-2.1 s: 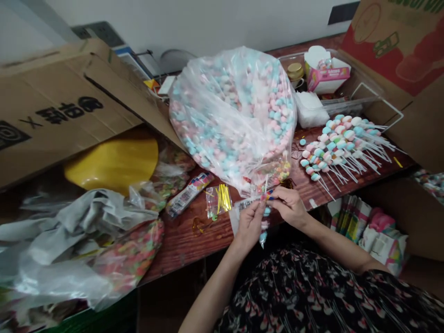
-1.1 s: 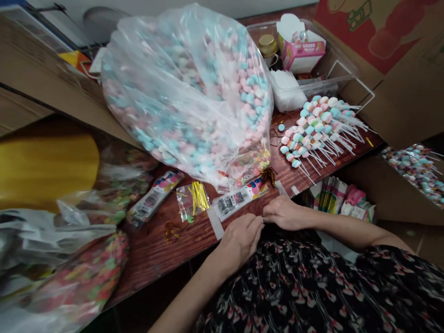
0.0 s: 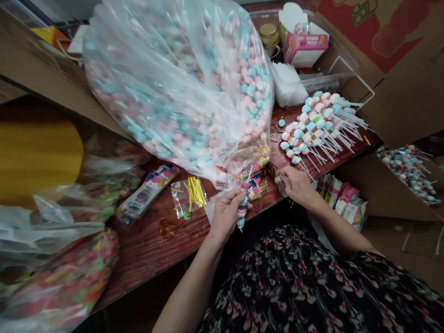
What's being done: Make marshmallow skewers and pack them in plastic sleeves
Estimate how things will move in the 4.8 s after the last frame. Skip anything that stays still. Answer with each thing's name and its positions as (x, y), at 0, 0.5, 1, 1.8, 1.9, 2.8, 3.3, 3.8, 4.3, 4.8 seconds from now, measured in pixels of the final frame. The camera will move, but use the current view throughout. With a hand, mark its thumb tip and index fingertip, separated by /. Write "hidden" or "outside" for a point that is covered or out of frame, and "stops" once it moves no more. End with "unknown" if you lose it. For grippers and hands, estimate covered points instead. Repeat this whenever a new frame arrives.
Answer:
wrapped blue and pink marshmallow skewer: (243, 205) (243, 208) (249, 205) (254, 215) (253, 216) (247, 216) (249, 206) (250, 208) (243, 243) (249, 240)
gold twist tie: hidden hidden (272, 164) hidden hidden (244, 199) (246, 197) (253, 201) (259, 222) (255, 243)
left hand: (247, 193)/(248, 197) (246, 194)/(246, 195) (251, 192)/(252, 193) (259, 210)/(261, 213) (260, 211)/(262, 213) (252, 204)/(255, 205) (253, 202)/(255, 211) (257, 208)/(258, 219) (262, 241)/(260, 244) (246, 240)/(248, 234)
right hand: (282, 177)/(278, 178) (277, 166)/(276, 166) (282, 163)/(275, 166) (262, 209)/(259, 211) (262, 211)/(261, 213) (258, 204)/(243, 200) (258, 203)/(259, 203) (256, 206)/(260, 207) (265, 237)/(262, 240) (258, 237)/(263, 234)

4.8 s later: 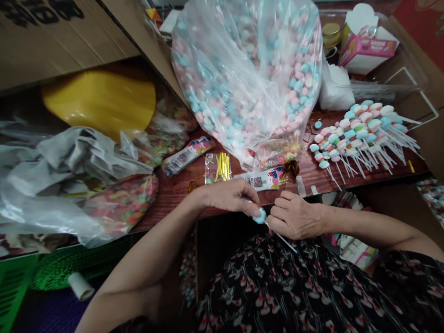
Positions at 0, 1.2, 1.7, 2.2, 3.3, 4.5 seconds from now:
marshmallow skewer with pink tip: hidden hidden hidden hidden (313, 157) (288, 180)
right hand: (271, 219)/(275, 218) (246, 213)/(237, 212) (285, 173)/(280, 172) (315, 164)/(309, 158) (333, 175)/(327, 172) (316, 187)/(310, 187)

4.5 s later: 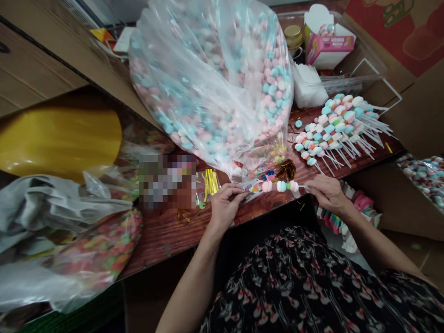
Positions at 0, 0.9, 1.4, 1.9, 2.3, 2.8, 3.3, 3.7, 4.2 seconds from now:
marshmallow skewer with pink tip: (280, 186) (269, 192) (268, 192) (271, 190) (270, 194) (269, 196) (274, 213) (272, 206) (268, 205)
clear printed plastic sleeve: (250, 188) (251, 191) (249, 196) (255, 193) (254, 200) (259, 206) (269, 221) (264, 210) (263, 208)
left hand: (246, 192)/(245, 194) (252, 199)/(252, 200) (258, 203)/(256, 188) (266, 201)/(269, 187) (266, 207)/(266, 204) (282, 212)/(274, 206) (286, 244)/(272, 233) (281, 224)/(276, 213) (274, 224)/(273, 208)
right hand: (308, 188)/(302, 189) (298, 187)/(289, 188) (294, 185)/(288, 185) (298, 188)/(288, 185) (292, 188)/(288, 187) (289, 189)/(287, 191) (290, 191)/(291, 191) (294, 197)/(294, 199) (283, 197)/(282, 197)

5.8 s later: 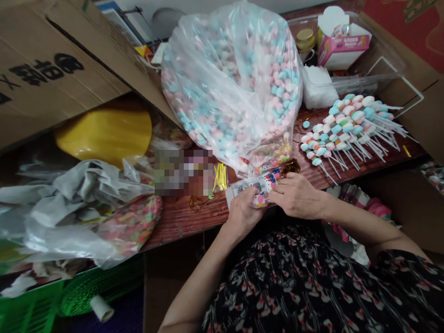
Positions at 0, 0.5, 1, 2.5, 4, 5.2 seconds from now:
marshmallow skewer with pink tip: (259, 201) (261, 196) (259, 197) (262, 195) (286, 176) (252, 186)
clear printed plastic sleeve: (257, 202) (258, 197) (259, 199) (261, 195) (286, 179) (251, 188)
gold twist tie: hidden hidden hidden (295, 170) (294, 154) (257, 178)
left hand: (267, 201)/(261, 201) (264, 198)/(266, 197) (257, 188)/(262, 191) (266, 198)/(267, 202) (291, 162)/(290, 160) (252, 179)/(252, 178)
right hand: (274, 197)/(274, 200) (272, 186)/(274, 189) (262, 187)/(264, 194) (298, 172)/(294, 174) (303, 152)/(298, 154) (266, 179)/(260, 182)

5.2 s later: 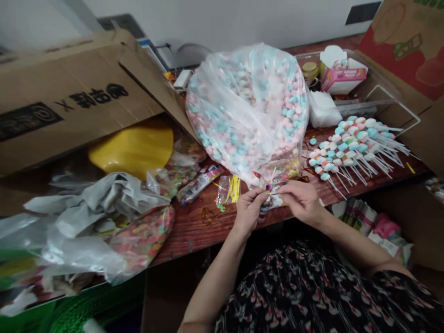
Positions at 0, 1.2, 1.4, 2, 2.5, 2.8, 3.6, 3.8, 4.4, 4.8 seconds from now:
marshmallow skewer with pink tip: (268, 200) (264, 237) (263, 237) (275, 218) (274, 204) (253, 193) (273, 228) (261, 229) hidden hidden
clear printed plastic sleeve: (267, 203) (262, 238) (261, 238) (275, 219) (274, 204) (250, 193) (274, 232) (261, 234) hidden hidden
gold twist tie: (273, 192) (281, 231) hidden hidden hidden (271, 193) (263, 202) (261, 204) hidden hidden
left hand: (268, 193)/(267, 193) (284, 237)/(280, 236) (281, 245)/(280, 242) (272, 223)/(272, 222) (280, 225)/(282, 226) (272, 196)/(275, 192) (274, 234)/(286, 222) (254, 228)/(254, 201) unknown
right hand: (282, 194)/(277, 196) (288, 234)/(285, 234) (286, 239)/(284, 238) (280, 218)/(283, 218) (278, 202)/(282, 201) (280, 201)/(272, 200) (272, 202)/(273, 206) (267, 207)/(266, 211) (245, 243)/(238, 243) (336, 174)/(337, 171)

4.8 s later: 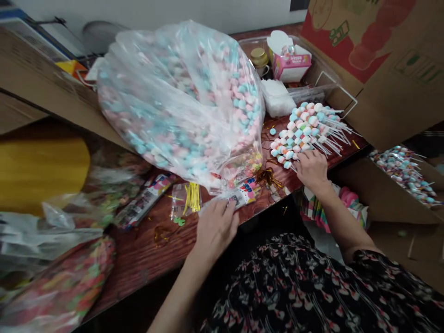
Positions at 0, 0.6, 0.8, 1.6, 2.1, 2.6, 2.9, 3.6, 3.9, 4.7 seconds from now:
marshmallow skewer with white tip: hidden (284, 152) (274, 167) (265, 185) (264, 191) (260, 195) (251, 199) (250, 203) (248, 209) (251, 213)
clear printed plastic sleeve: (234, 197) (235, 196) (238, 194) (233, 198) (232, 199) (234, 199) (236, 200) (240, 208) (239, 214) (244, 219)
left hand: (233, 217)/(236, 208) (236, 206)/(241, 200) (234, 202)/(237, 200) (231, 205)/(233, 203) (231, 200)/(227, 206) (231, 201)/(227, 206) (233, 203)/(230, 208) (254, 217)/(247, 209) (260, 224)/(250, 215) (258, 230)/(248, 220)
right hand: (296, 162)/(297, 159) (299, 167)/(296, 164) (292, 177)/(288, 175) (286, 188)/(281, 187) (287, 192)/(281, 193) (285, 194)/(279, 194) (271, 199)/(266, 198) (267, 200)/(260, 199) (265, 204)/(264, 203) (265, 206)/(268, 208)

